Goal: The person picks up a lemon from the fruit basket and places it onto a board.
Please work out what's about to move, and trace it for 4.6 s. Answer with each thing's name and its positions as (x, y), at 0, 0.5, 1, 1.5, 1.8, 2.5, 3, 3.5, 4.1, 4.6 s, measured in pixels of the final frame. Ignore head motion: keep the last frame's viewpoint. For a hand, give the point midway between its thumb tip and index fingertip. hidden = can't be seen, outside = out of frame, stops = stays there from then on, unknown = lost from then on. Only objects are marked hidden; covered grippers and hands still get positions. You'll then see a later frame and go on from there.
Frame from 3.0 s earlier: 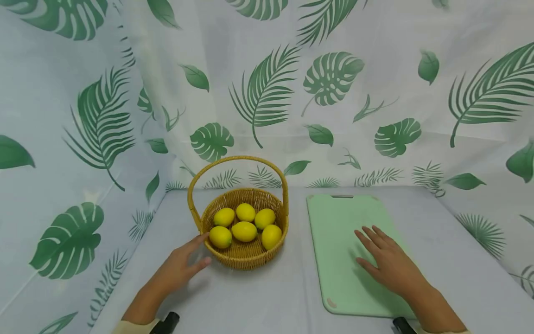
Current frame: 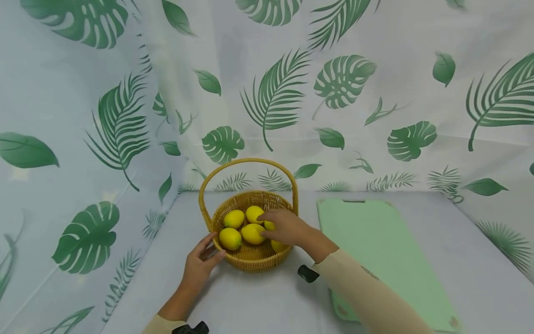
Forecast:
yellow lemon: (254, 234) (253, 234) (253, 235) (252, 236) (252, 237) (258, 234) (265, 231) (280, 227) (297, 225) (311, 224)
right hand: (268, 228) (264, 231) (261, 234) (260, 236) (259, 236) (266, 233) (273, 232) (288, 228) (303, 225) (318, 226)

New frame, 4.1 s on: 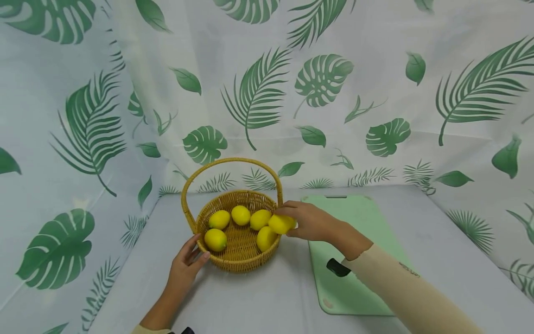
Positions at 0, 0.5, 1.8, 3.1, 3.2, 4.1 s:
yellow lemon: (282, 224) (295, 222) (317, 218) (322, 210) stops
right hand: (288, 223) (302, 223) (324, 218) (329, 209) stops

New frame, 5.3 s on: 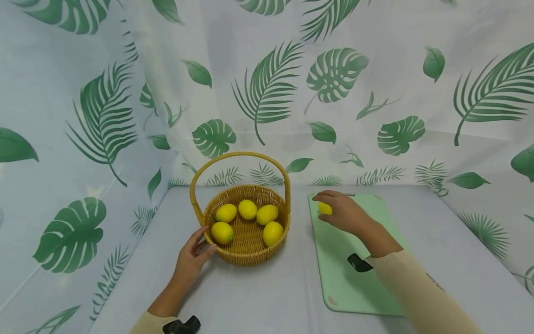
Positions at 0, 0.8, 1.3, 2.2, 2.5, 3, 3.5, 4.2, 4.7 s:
yellow lemon: (273, 234) (273, 234) (273, 234) (270, 235) (265, 238) (262, 238) (260, 238) (258, 234) (261, 230)
right hand: (324, 209) (296, 216) (282, 222) (271, 230) (264, 232) (266, 237) (265, 237) (262, 233) (265, 230)

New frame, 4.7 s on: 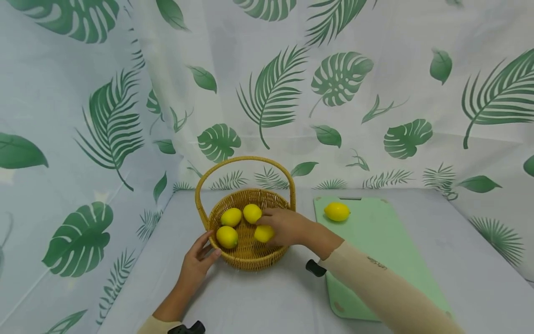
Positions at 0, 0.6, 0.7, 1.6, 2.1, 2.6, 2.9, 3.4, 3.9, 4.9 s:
yellow lemon: (265, 234) (275, 230) (278, 230) (292, 228) (306, 227) (324, 229) (338, 232) (355, 233) (365, 229) (376, 218)
right hand: (270, 234) (280, 233) (283, 233) (296, 230) (310, 230) (329, 233) (342, 234) (359, 235) (370, 231) (380, 219)

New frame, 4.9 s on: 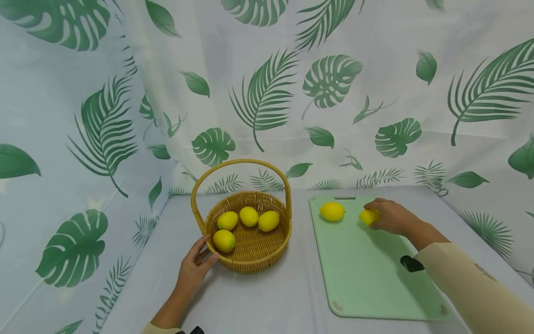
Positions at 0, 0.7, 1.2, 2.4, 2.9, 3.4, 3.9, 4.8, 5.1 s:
yellow lemon: (370, 216) (369, 212) (368, 211) (364, 209) stops

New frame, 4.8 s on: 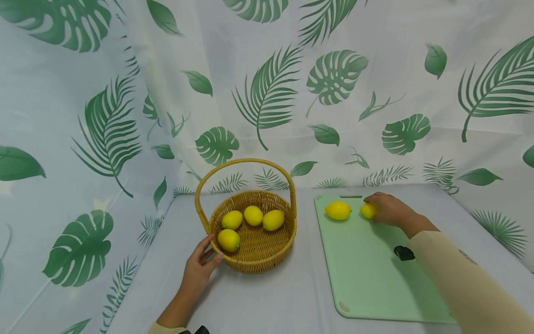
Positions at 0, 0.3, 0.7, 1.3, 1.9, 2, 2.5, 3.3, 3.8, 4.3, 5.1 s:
right hand: (375, 210) (375, 209) (375, 209) (376, 209) (366, 217) (363, 218) (350, 221) (334, 223) (321, 226) (308, 225) (291, 226)

